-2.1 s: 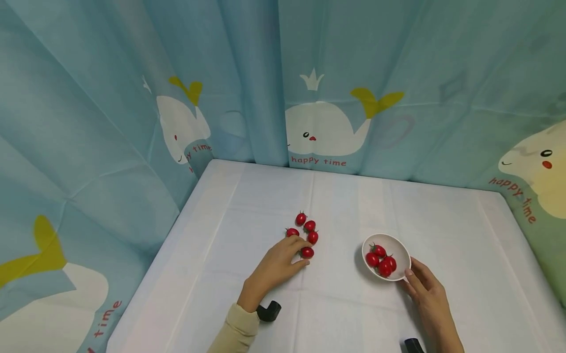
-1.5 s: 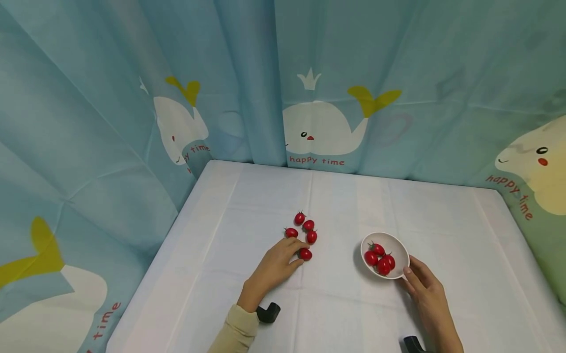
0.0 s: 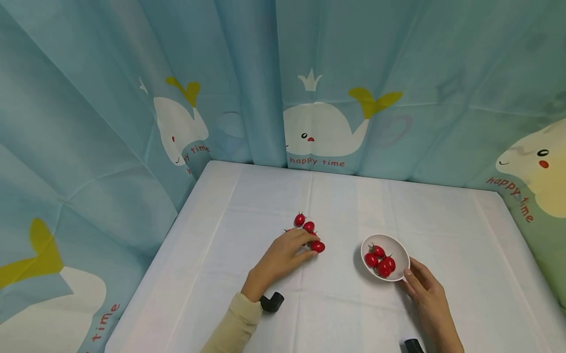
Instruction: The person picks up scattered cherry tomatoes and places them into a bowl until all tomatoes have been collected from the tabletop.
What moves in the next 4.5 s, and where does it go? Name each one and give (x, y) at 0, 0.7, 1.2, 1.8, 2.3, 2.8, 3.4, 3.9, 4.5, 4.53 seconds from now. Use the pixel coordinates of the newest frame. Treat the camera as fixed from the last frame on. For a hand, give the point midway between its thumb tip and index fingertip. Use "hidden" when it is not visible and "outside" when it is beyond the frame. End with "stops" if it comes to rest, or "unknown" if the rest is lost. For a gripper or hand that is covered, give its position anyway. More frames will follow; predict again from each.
red cherry tomato: (318, 247) (340, 242) (359, 246) (375, 252) (383, 255) stops
left hand: (318, 250) (340, 245) (359, 250) (377, 255) (384, 257) (384, 255) (383, 257) (383, 257) (366, 249) (365, 248)

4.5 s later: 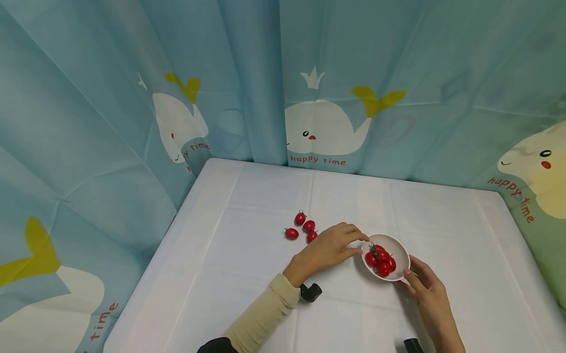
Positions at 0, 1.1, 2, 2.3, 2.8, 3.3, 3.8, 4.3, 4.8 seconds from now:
red cherry tomato: (291, 233) (291, 233) (287, 234) (287, 234) (289, 235) (294, 234) (301, 234) (314, 236) (330, 238)
left hand: (366, 248) (309, 233) (293, 236) (292, 236) (294, 237) (299, 236) (305, 236) (319, 239) (335, 241)

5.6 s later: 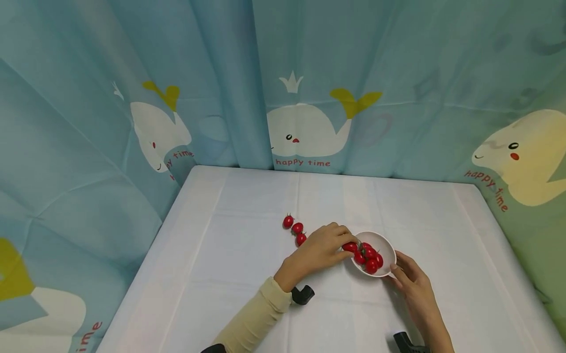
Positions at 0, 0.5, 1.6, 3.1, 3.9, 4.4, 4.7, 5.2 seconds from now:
red cherry tomato: (350, 247) (365, 259) (369, 262) (367, 263) (361, 263) stops
left hand: (356, 250) (370, 262) (371, 265) (369, 267) (336, 247) (310, 229) (297, 222) (291, 220)

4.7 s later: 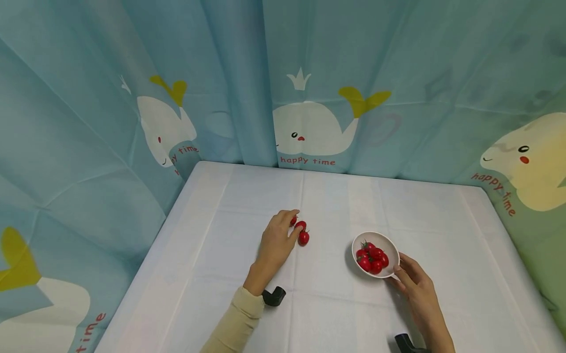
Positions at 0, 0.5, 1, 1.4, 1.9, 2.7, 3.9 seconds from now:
red cherry tomato: (293, 220) (292, 219) (291, 220) (291, 220) (291, 217) (313, 221) (362, 241)
left hand: (301, 220) (295, 219) (294, 221) (293, 221) (293, 218) (315, 222) (366, 244)

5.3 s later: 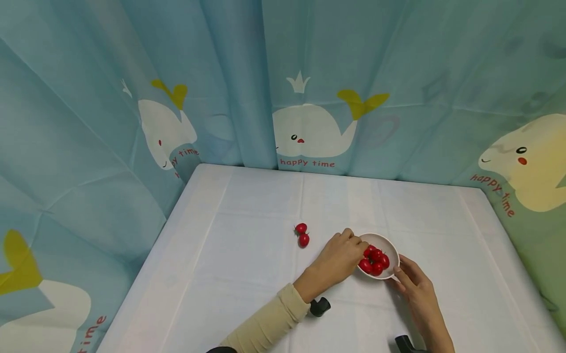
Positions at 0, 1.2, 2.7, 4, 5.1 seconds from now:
red cherry tomato: (303, 240) hidden (306, 243) (339, 245) (364, 254)
left hand: (363, 253) (326, 240) (308, 243) (343, 246) (368, 255)

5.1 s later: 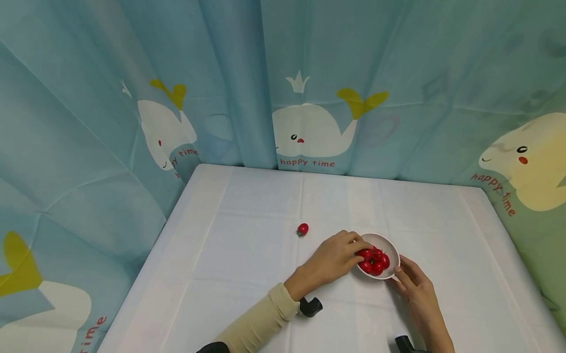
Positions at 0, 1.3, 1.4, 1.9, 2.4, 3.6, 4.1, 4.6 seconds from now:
left hand: (369, 255) (370, 255) (370, 255) (368, 255) (357, 250) (307, 229) stops

